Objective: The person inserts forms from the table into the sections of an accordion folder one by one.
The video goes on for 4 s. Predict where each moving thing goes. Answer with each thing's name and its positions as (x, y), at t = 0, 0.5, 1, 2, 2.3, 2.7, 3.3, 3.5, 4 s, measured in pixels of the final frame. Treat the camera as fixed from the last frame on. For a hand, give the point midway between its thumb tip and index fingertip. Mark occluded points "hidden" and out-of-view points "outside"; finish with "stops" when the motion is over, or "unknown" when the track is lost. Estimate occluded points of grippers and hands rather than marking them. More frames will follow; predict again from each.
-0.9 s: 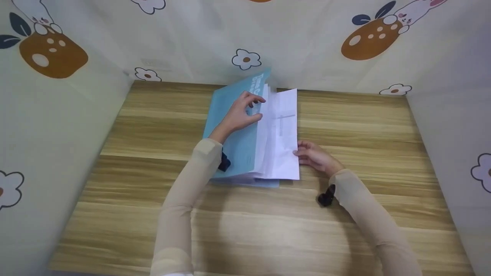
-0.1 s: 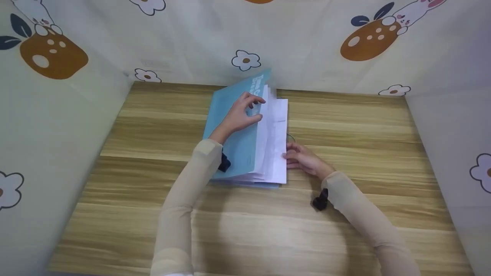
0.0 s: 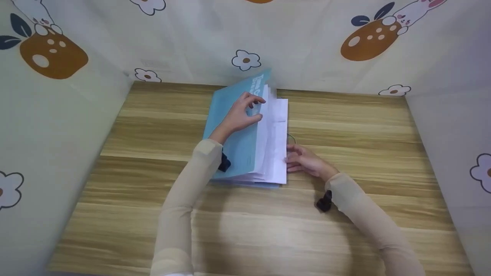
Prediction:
right hand: (281, 157) (280, 159) (273, 157) (268, 155) (268, 155) (267, 158) (266, 163) stops

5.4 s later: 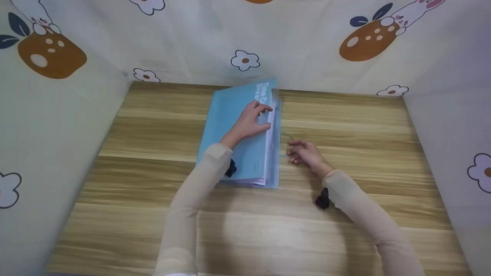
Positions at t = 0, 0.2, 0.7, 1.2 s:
left hand: (268, 119) (270, 123) (272, 132) (272, 138)
right hand: (286, 149) (291, 147) (306, 142) (325, 135)

